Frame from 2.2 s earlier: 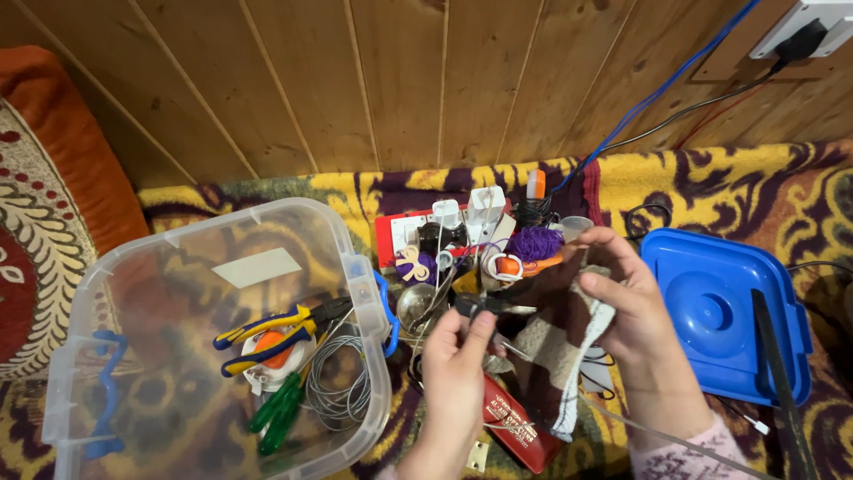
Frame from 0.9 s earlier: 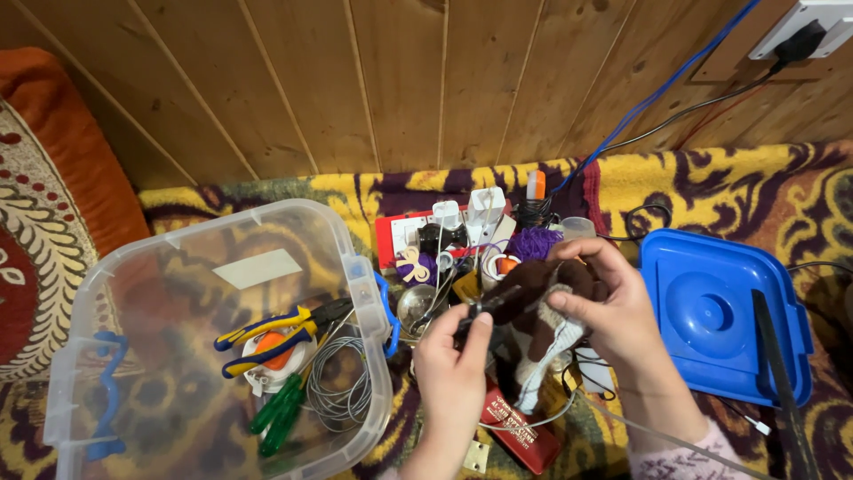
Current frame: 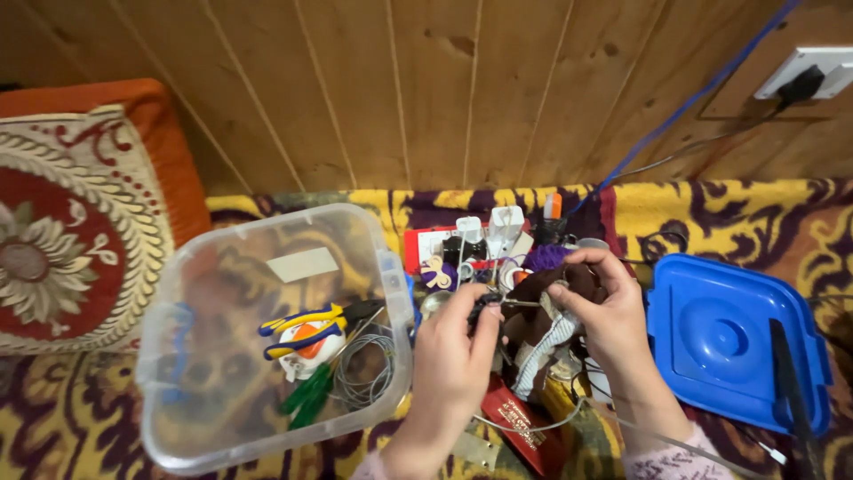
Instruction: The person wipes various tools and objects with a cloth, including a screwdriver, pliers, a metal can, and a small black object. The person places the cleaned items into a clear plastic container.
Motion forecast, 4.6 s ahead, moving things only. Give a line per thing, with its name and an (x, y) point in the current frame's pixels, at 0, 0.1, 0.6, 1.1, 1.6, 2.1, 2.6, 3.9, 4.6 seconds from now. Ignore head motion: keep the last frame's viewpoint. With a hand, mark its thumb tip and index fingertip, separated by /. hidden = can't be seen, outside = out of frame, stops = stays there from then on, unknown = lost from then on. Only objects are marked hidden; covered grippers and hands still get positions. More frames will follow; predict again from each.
brown and white checked cloth: (544, 324) (537, 327) (528, 337) (538, 334) (555, 328) (539, 326) (528, 329) (583, 328) (563, 327)
small black-handled screwdriver: (490, 303) (455, 290) (325, 295) hidden hidden hidden hidden hidden hidden
left hand: (495, 305)/(499, 295) (467, 294)/(479, 291) (335, 296)/(323, 285) (405, 301)/(377, 268) (503, 361)/(497, 325) (464, 384)/(466, 340) (457, 381)/(470, 323) (503, 352)/(498, 314) (448, 337)/(458, 311)
right hand: (550, 288)/(569, 265) (546, 290)/(564, 267) (528, 305)/(546, 270) (550, 286)/(558, 268) (579, 277)/(585, 258) (574, 284)/(584, 251) (530, 307)/(540, 266) (639, 298)/(616, 250) (605, 307)/(587, 253)

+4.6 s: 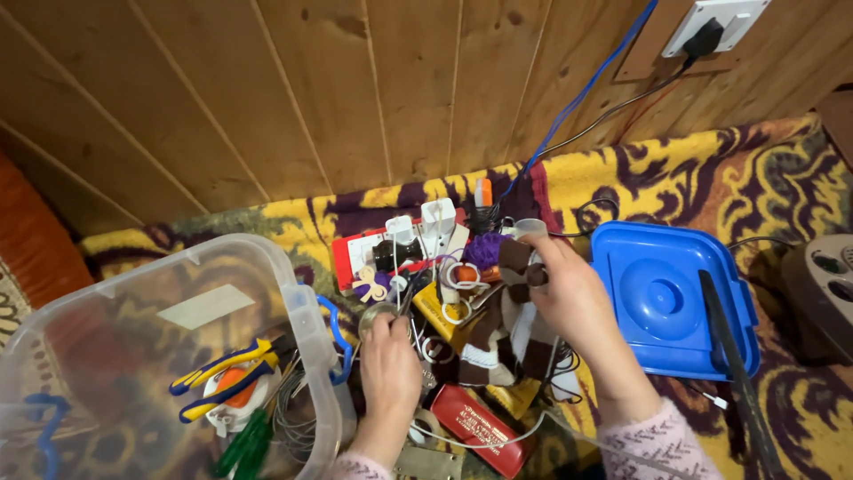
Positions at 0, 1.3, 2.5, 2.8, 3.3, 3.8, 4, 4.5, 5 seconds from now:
brown and white checked cloth: (509, 323) (502, 308) (496, 313) (501, 308) (499, 308) (526, 286) (517, 291) (527, 288) (503, 323)
curved silver metal tool: (405, 301) (473, 316) hidden hidden hidden (481, 275) (489, 293) (496, 300) (464, 264)
left hand: (396, 348)/(402, 318) (466, 334)/(469, 302) (469, 333)/(472, 297) (469, 336)/(478, 299) (467, 328)/(469, 298) (452, 318)/(456, 294) (458, 321)/(465, 300) (463, 325)/(475, 304) (456, 315)/(451, 283)
right hand: (548, 294)/(523, 240) (510, 264)/(511, 259) (487, 277)/(492, 268) (502, 265)/(498, 260) (499, 267)/(498, 265) (555, 232)/(555, 223) (548, 238)/(517, 247) (535, 249)/(555, 217) (505, 274)/(491, 272)

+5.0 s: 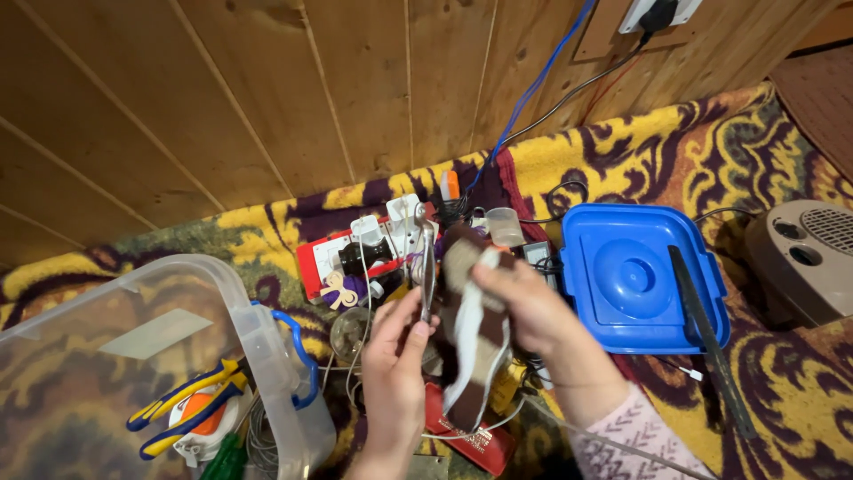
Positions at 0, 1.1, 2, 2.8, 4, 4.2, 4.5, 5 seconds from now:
brown and white checked cloth: (473, 327) (445, 334) (474, 338) (501, 320) (471, 315) (468, 313) (453, 329) (428, 359)
curved silver metal tool: (426, 271) (392, 308) (401, 309) (431, 310) (190, 321) (207, 345) hidden hidden
left hand: (423, 324)/(417, 289) (383, 313)/(406, 306) (366, 318)/(384, 313) (431, 324)/(433, 283) (216, 354)/(241, 330) (229, 379)/(206, 385) (254, 397)/(247, 399) (247, 375)/(245, 381)
right hand: (472, 277)/(458, 274) (460, 338)/(435, 308) (463, 307)/(457, 275) (499, 251)/(483, 255) (484, 253)/(492, 235) (476, 256)/(483, 235) (448, 287)/(453, 246) (422, 330)/(402, 317)

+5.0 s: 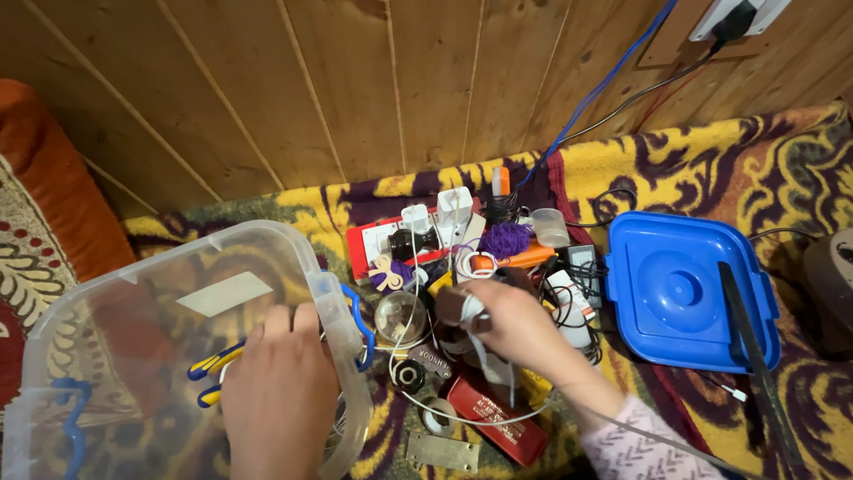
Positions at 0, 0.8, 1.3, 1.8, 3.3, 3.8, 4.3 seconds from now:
brown and white checked cloth: (488, 340) (550, 383) (550, 383) (550, 383) (510, 360) (519, 357) (531, 361)
glass jar with gold lid: (401, 317) (483, 301) (533, 291) (473, 305) (446, 299) (447, 302) (456, 305)
left hand: (313, 338)/(309, 344) (449, 333)/(446, 293) (493, 335)/(491, 295) (462, 311)/(457, 280) (410, 299)/(410, 264) (411, 307)/(416, 271) (423, 307)/(425, 273)
right hand: (471, 317)/(452, 303) (415, 355)/(399, 323) (541, 320)/(540, 256) (516, 322)/(499, 259) (492, 303)/(483, 281) (510, 320)/(494, 304) (518, 322)/(506, 305)

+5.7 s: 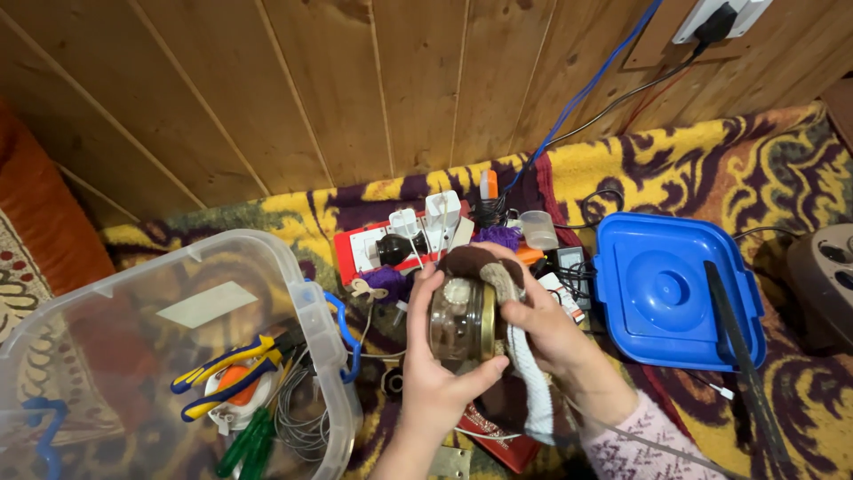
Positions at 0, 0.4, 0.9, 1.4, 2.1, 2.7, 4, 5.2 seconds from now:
brown and white checked cloth: (513, 333) (510, 320) (501, 317) (498, 320) (495, 320) (514, 314) (513, 316) (523, 310)
glass jar with gold lid: (461, 319) (457, 311) (449, 318) (440, 317) (438, 325) (450, 313) (444, 316) (443, 317)
left hand: (505, 358)/(441, 277) (483, 347)/(434, 273) (477, 349)/(441, 293) (472, 342)/(436, 282) (475, 351)/(432, 293) (485, 340)/(437, 293) (481, 330)/(425, 288) (472, 324)/(426, 277)
right hand: (503, 311)/(470, 251) (495, 347)/(485, 245) (484, 343)/(461, 287) (473, 344)/(460, 283) (485, 351)/(459, 294) (492, 334)/(479, 266) (490, 330)/(475, 258) (507, 314)/(504, 249)

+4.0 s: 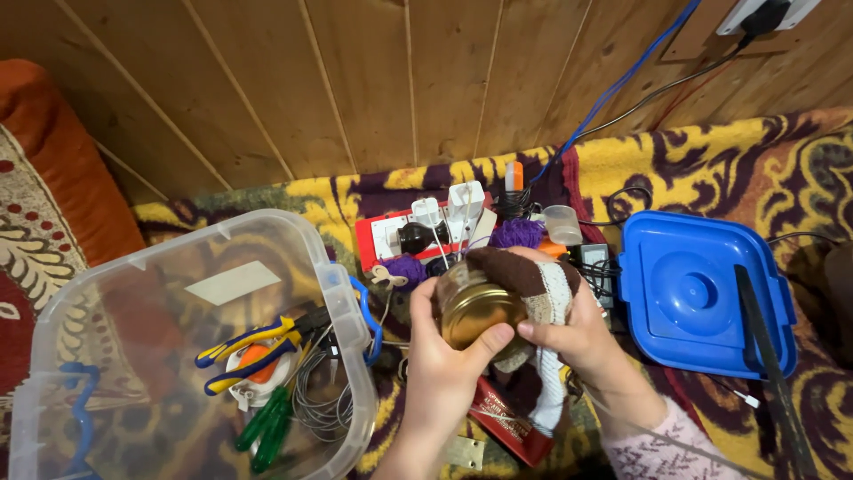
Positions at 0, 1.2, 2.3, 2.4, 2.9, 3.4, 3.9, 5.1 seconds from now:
brown and white checked cloth: (541, 313) (551, 308) (511, 331) (510, 332) (526, 319) (586, 296) (542, 306) (520, 341)
glass jar with gold lid: (477, 309) (480, 311) (316, 366) (317, 367) (315, 399) stops
dark round glass bottle: hidden hidden hidden hidden hidden (548, 365) (548, 365) (490, 361)
left hand: (508, 326)/(450, 281) (502, 319)/(454, 270) (332, 354)/(320, 343) (337, 358)/(318, 345) (311, 316)/(295, 300) (391, 345)/(344, 288) (419, 386)/(427, 312) (481, 331)/(453, 322)
right hand: (517, 327)/(503, 253) (535, 311)/(532, 245) (498, 314)/(513, 247) (494, 309)/(509, 251) (507, 294)/(518, 248) (599, 268)/(610, 219) (542, 312)/(542, 259) (491, 347)/(478, 300)

